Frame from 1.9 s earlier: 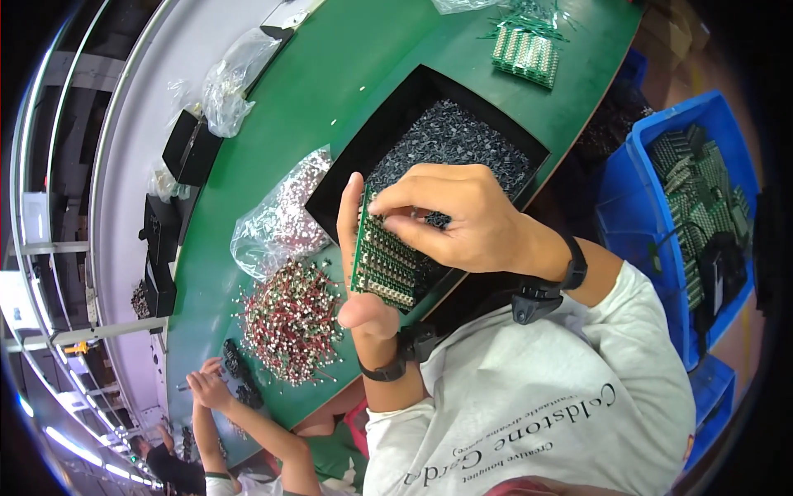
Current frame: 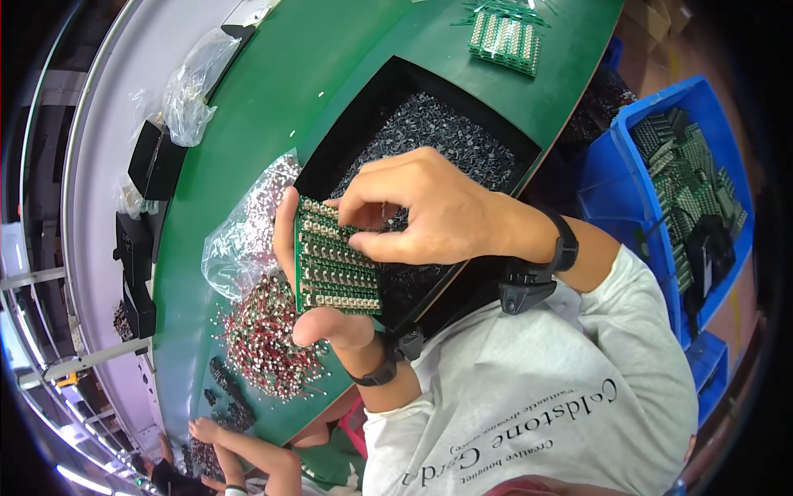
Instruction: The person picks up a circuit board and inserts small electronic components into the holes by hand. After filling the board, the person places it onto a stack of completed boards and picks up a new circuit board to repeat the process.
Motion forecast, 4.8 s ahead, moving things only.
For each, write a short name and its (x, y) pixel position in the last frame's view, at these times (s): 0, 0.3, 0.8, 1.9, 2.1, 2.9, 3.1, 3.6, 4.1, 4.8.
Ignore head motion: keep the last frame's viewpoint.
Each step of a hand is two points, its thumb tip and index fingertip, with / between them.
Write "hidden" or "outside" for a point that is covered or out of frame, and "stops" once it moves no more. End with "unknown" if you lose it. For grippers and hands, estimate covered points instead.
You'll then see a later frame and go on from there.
green circuit board: (337, 258) (342, 257) (339, 259) (338, 263) (342, 274) (346, 262) stops
handful of small black components: (389, 212) (391, 218) (393, 226) (381, 238) (378, 241) (396, 215) (398, 240) (397, 244) (409, 243) (406, 254)
left hand: (299, 364)/(284, 194) (309, 370)/(288, 194) (296, 364)/(281, 199) (293, 363)/(285, 199) (313, 360)/(291, 196) (309, 359)/(303, 193) (313, 357)/(303, 190) (306, 362)/(294, 198) stops
right hand: (360, 239)/(354, 220) (365, 238)/(365, 221) (367, 247)/(366, 231) (359, 236)/(354, 222) (336, 262)/(326, 248) (369, 237)/(355, 221) (357, 260)/(350, 247) (357, 267)/(354, 248) (374, 262)/(370, 246) (368, 274)/(370, 254)

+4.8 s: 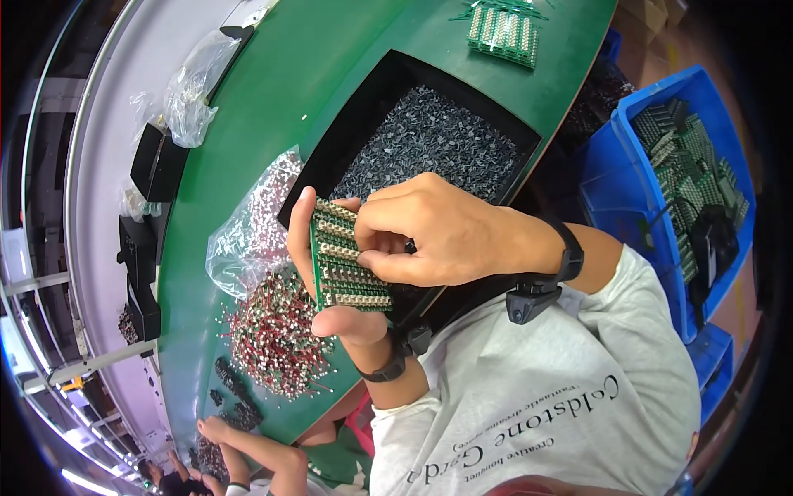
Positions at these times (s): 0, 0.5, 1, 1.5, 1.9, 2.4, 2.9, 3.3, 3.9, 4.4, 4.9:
handful of small black components: (410, 246) hidden hidden hidden (392, 266) (407, 244) (399, 263) (404, 261) (413, 258) (419, 256) (414, 272)
left hand: (310, 359)/(301, 192) (307, 362)/(300, 193) (306, 360)/(297, 193) (304, 370)/(295, 192) (323, 322)/(302, 195) (337, 347)/(308, 186) (323, 347)/(300, 192) (306, 356)/(294, 196) (291, 354)/(286, 199) (292, 360)/(286, 199) (293, 363)/(283, 200)
right hand: (373, 266)/(374, 247) (381, 266)/(382, 251) (392, 265)/(389, 250) (398, 266)/(398, 249) (350, 281)/(340, 271) (370, 260)/(364, 253) (363, 280)/(356, 272) (376, 249)/(372, 238) (390, 258)/(383, 244) (388, 275)/(386, 265) (390, 282)/(383, 272)

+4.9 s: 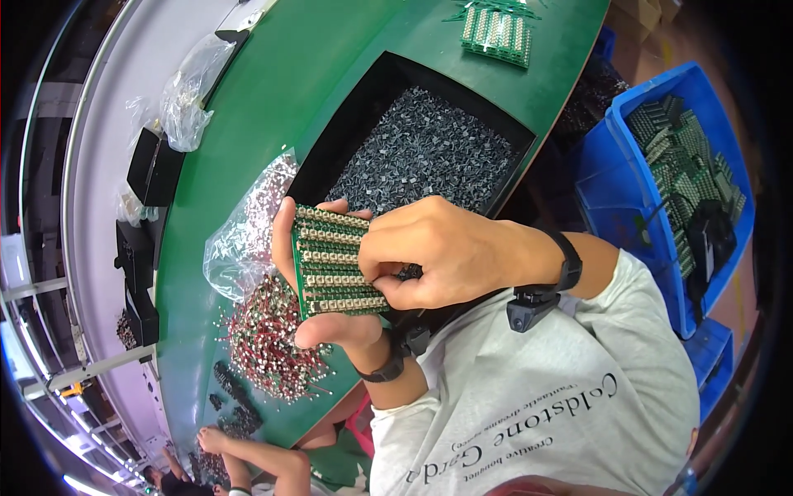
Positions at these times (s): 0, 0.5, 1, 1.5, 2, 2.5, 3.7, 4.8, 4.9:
green circuit board: (339, 260) (330, 262) (333, 262) (331, 266) (327, 264) (356, 249) (347, 236) (350, 241) (345, 235)
handful of small black components: (410, 272) (400, 279) (410, 261) (408, 294) (416, 295) hidden hidden hidden hidden
left hand: (290, 364)/(279, 203) (308, 370)/(283, 203) (308, 355)/(293, 202) (297, 381)/(278, 207) (303, 377)/(274, 207) (437, 292)/(284, 200) (371, 232)/(340, 182) (374, 233)/(341, 191) (370, 232)/(336, 189)
right hand: (386, 282)/(379, 273) (362, 292)/(351, 286) (364, 272)/(359, 266) (393, 299)/(380, 289) (391, 299)/(390, 291) (400, 250)/(383, 195) (367, 189)/(356, 185) (374, 206)/(357, 209) (382, 204)/(372, 203)

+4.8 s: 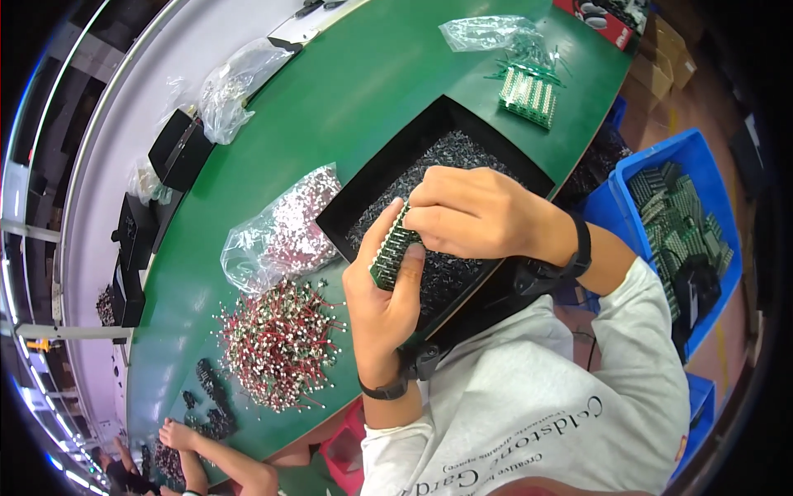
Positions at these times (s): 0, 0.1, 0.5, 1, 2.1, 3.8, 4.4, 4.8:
green circuit board: (394, 248) (391, 242) (390, 248) (377, 242) (377, 256) (379, 247) (383, 246) (386, 250)
left hand: (417, 245)/(395, 203) (415, 242)/(391, 200) (415, 240)/(389, 202) (396, 239)/(370, 202) (412, 248)/(386, 204) (405, 245)/(379, 206) (408, 243)/(380, 205) (419, 247)/(388, 201)
right hand: (425, 220)/(417, 216) (433, 218)/(431, 213) (421, 234)/(415, 218) (429, 211)/(426, 204) (411, 267)/(392, 250) (427, 235)/(421, 217) (433, 226)/(422, 214) (425, 254)/(415, 237)

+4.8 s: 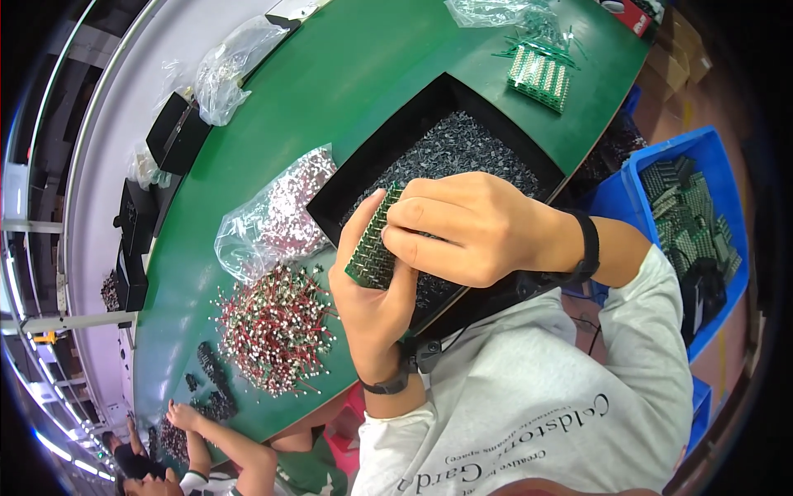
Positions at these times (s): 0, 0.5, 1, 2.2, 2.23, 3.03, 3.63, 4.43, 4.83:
green circuit board: (377, 243) (382, 242) (376, 238) (369, 253) (369, 256) (376, 237) (377, 251) (385, 260) (396, 259)
left hand: (413, 240)/(379, 191) (411, 240)/(382, 193) (408, 239)/(380, 190) (345, 266)/(356, 176) (312, 274)/(357, 176) (332, 239)/(373, 176) (329, 247)/(359, 173) (326, 248)/(363, 176) (345, 250)/(364, 178)
right hand: (417, 250)/(406, 233) (415, 244)/(404, 229) (411, 260)/(394, 246) (410, 241)/(400, 229) (409, 246)/(397, 235) (410, 279)/(398, 265) (406, 268)/(393, 259) (415, 259)/(401, 250) (426, 268)/(418, 258)

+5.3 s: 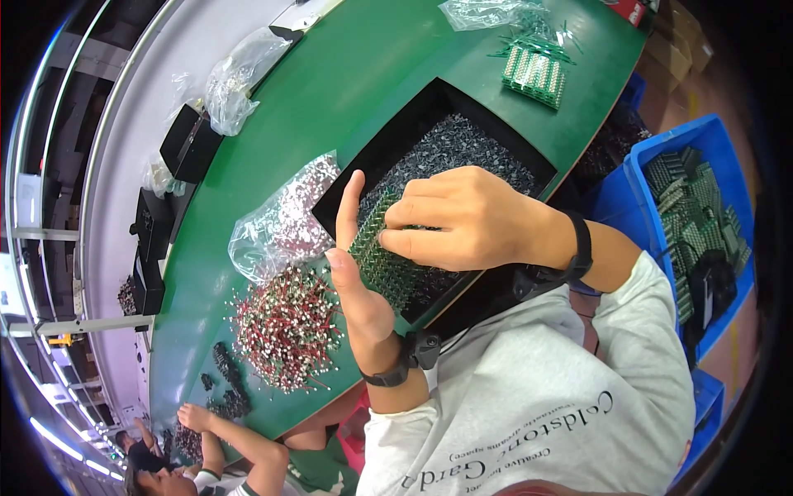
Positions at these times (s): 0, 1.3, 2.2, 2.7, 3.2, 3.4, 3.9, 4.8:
green circuit board: (385, 254) (370, 235) (368, 250) (369, 245) (363, 249) (361, 248) (369, 251) (361, 247)
left hand: (320, 249)/(355, 179) (320, 249)/(341, 177) (295, 260)/(331, 182) (295, 250)/(323, 180) (288, 255)/(316, 182) (287, 259)/(312, 184) (294, 258)/(324, 180) (276, 259)/(309, 186)
right hand: (412, 245)/(397, 238) (402, 218)/(401, 209) (399, 232)/(386, 217) (407, 223)/(395, 210) (398, 222)/(392, 216) (399, 220)/(389, 215) (402, 223)/(390, 217) (410, 224)/(395, 214)

